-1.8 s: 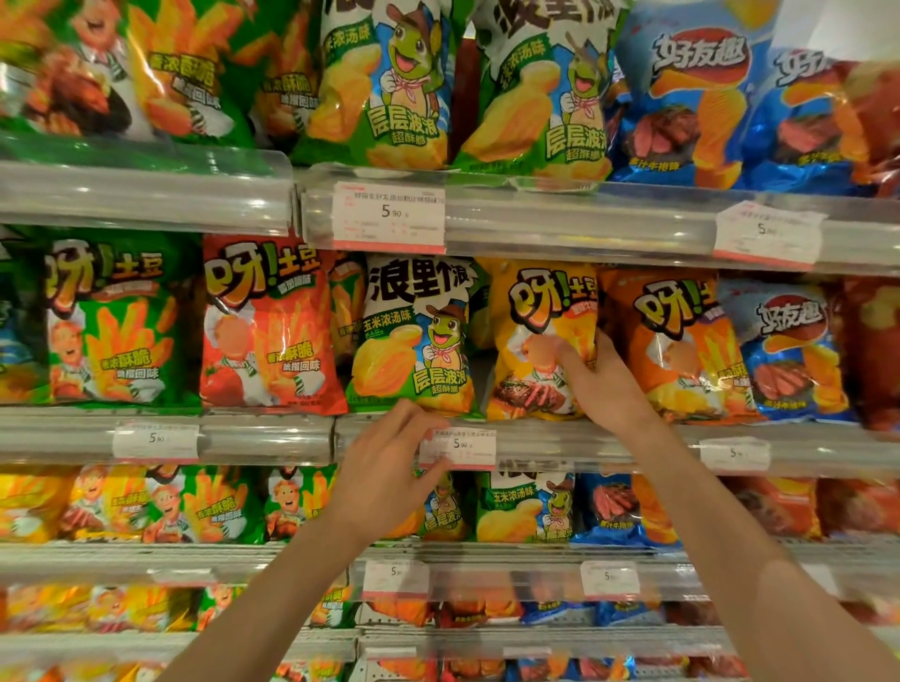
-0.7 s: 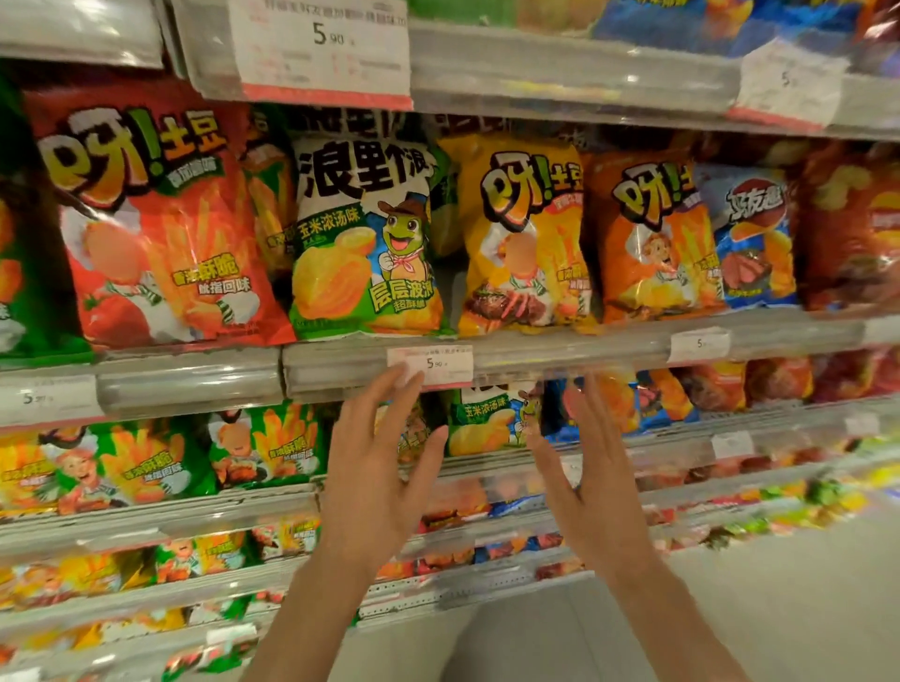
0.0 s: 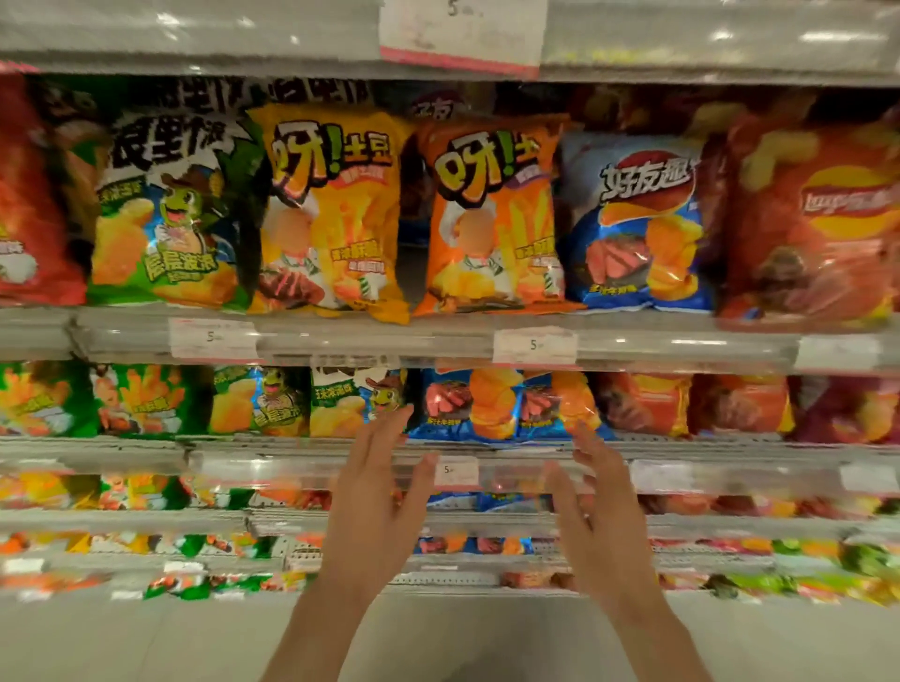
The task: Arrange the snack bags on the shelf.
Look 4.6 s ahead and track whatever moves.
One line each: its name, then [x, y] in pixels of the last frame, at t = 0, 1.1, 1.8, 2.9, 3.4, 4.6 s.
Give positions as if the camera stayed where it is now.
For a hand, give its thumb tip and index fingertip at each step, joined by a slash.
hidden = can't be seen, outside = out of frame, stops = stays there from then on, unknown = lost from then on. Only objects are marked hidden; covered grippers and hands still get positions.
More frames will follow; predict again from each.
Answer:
left hand: [431, 456]/[415, 403] [516, 365]/[510, 329] [520, 364]/[515, 330] [519, 360]/[518, 328] [518, 362]/[517, 326] [537, 365]/[540, 327]
right hand: [555, 469]/[573, 422] [578, 361]/[574, 327] [540, 259]/[556, 194] [526, 191]/[547, 130] [537, 185]/[562, 149] [653, 245]/[712, 188]

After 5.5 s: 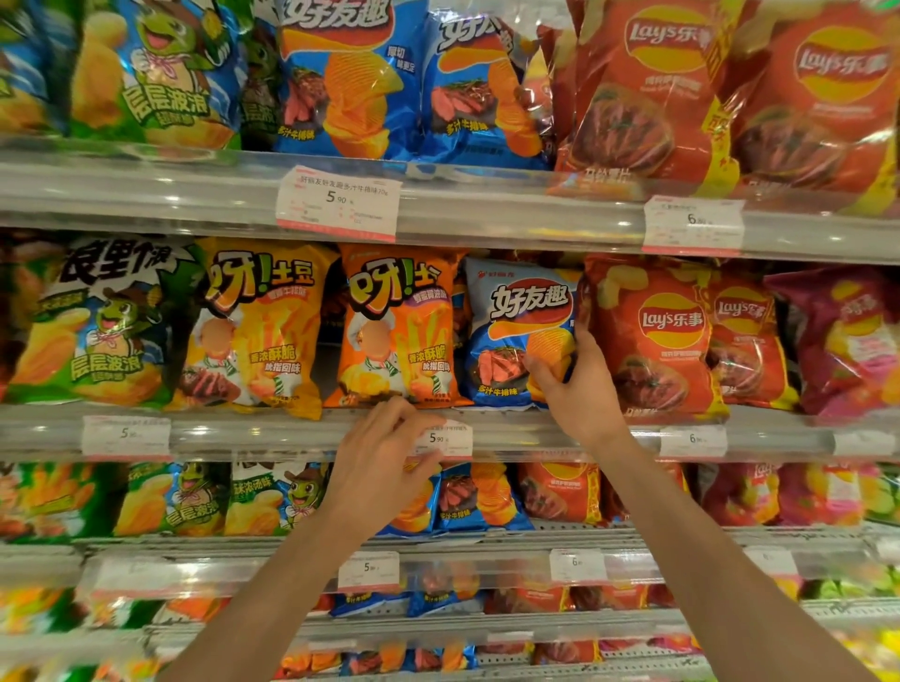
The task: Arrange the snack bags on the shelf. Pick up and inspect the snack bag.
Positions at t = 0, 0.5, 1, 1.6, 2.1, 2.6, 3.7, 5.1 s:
orange potato stick bag: [399, 329] [399, 329] [399, 329] [399, 329] [402, 323] [437, 333] outside outside
left hand: [435, 457]/[434, 423] [438, 447]/[437, 420] [328, 483]/[324, 437] [369, 352]/[358, 304] [392, 334]/[365, 277] [422, 337]/[377, 274] outside outside
right hand: [525, 354]/[558, 324] [507, 422]/[552, 370] [450, 513]/[494, 455] [438, 361]/[470, 332] [418, 347]/[440, 333] [468, 342]/[463, 353] outside/[62, 491] outside

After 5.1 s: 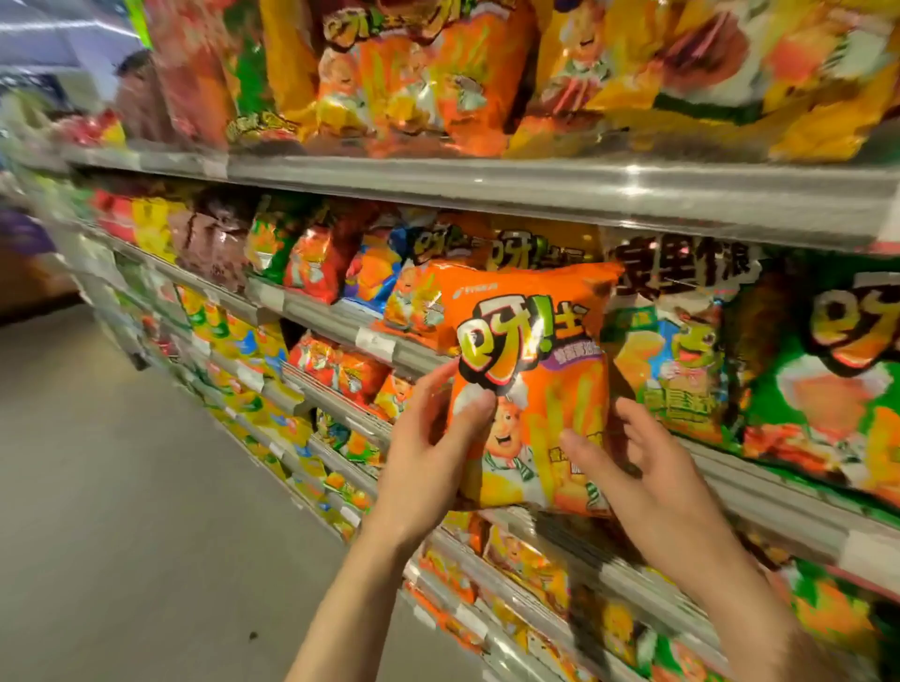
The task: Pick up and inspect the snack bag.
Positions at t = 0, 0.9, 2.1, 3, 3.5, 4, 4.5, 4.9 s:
orange potato stick bag: [529, 388] [413, 285] [427, 291] [449, 282] stops
blue ridged chip bag: [377, 263] [331, 249] [279, 238] [211, 241] [216, 262] [259, 317] [362, 450] outside
left hand: [492, 398]/[475, 363] [352, 262]/[360, 259] [303, 226]/[302, 215] [237, 240]/[235, 225] [254, 271]/[256, 252] [296, 333]/[314, 330] [390, 449]/[418, 426] outside
right hand: [578, 442]/[604, 381] [396, 291]/[425, 284] [371, 287]/[409, 285] [349, 274]/[381, 256] [284, 285]/[297, 276] [340, 358]/[345, 339] [466, 515]/[483, 494] outside

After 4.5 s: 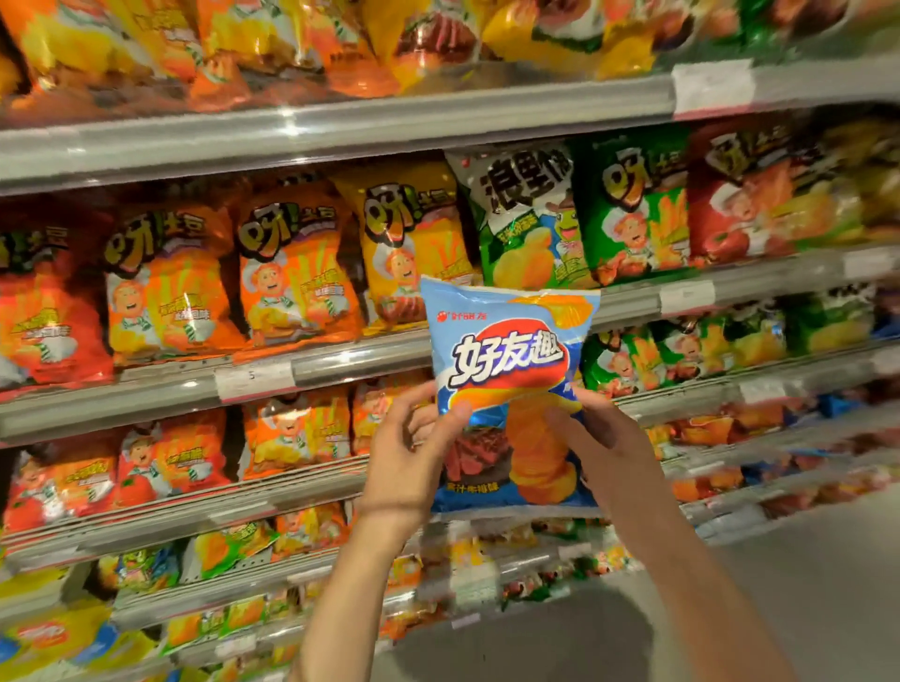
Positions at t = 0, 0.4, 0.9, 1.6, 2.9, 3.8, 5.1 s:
blue ridged chip bag: [509, 399] [795, 390] outside outside outside outside outside
left hand: [465, 413]/[452, 388] [770, 386]/[742, 376] outside outside outside outside outside
right hand: [553, 414]/[546, 393] [847, 413]/[835, 388] outside outside outside outside outside

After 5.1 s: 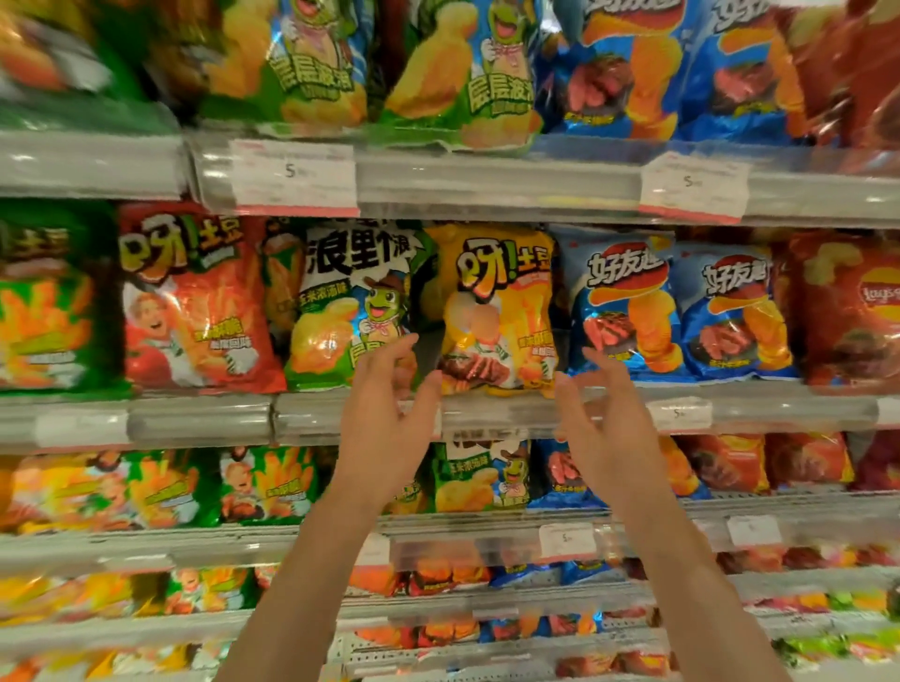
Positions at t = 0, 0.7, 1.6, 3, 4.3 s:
yellow potato stick bag: [496, 309] [506, 294] [434, 441] outside outside
left hand: [435, 371]/[418, 334] [498, 317]/[466, 269] [390, 467]/[362, 417] outside outside
right hand: [563, 375]/[583, 343] [535, 297]/[558, 276] [476, 455]/[476, 420] outside outside

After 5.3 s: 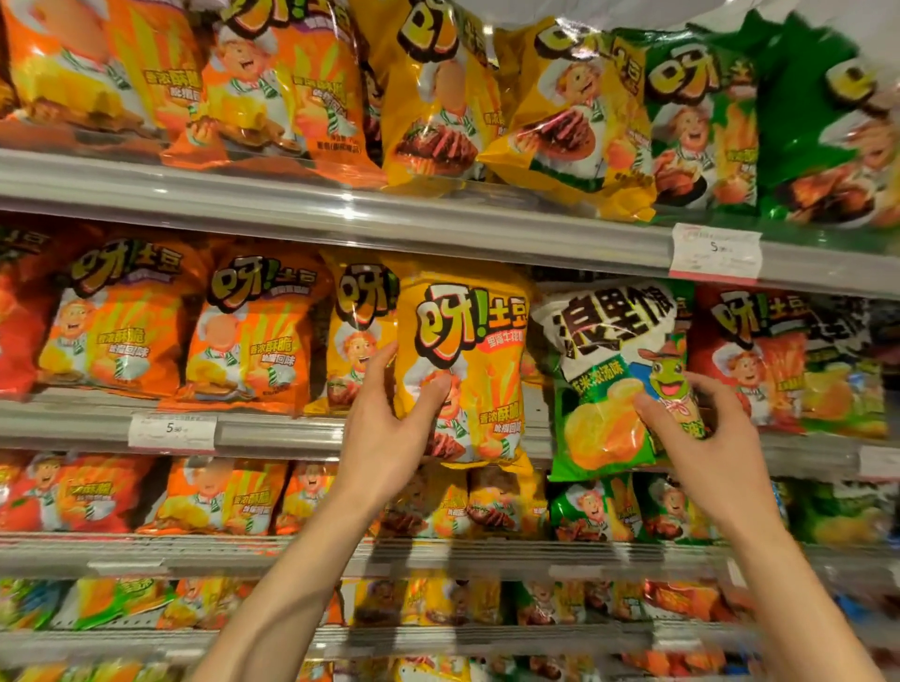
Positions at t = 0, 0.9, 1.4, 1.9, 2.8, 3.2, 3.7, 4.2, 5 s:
yellow potato stick bag: [464, 366] [520, 342] [519, 343] [519, 343] hidden hidden hidden hidden hidden
green and white corn chip bag: [619, 377] [670, 389] [645, 405] [631, 480] outside outside outside outside outside
left hand: [443, 377]/[405, 336] [507, 343]/[461, 319] [548, 413]/[526, 371] [635, 513]/[594, 456] outside outside outside/[898, 347] outside outside
right hand: [641, 398]/[675, 370] [702, 418]/[735, 398] [674, 443]/[696, 429] [662, 517]/[657, 507] outside outside outside outside outside

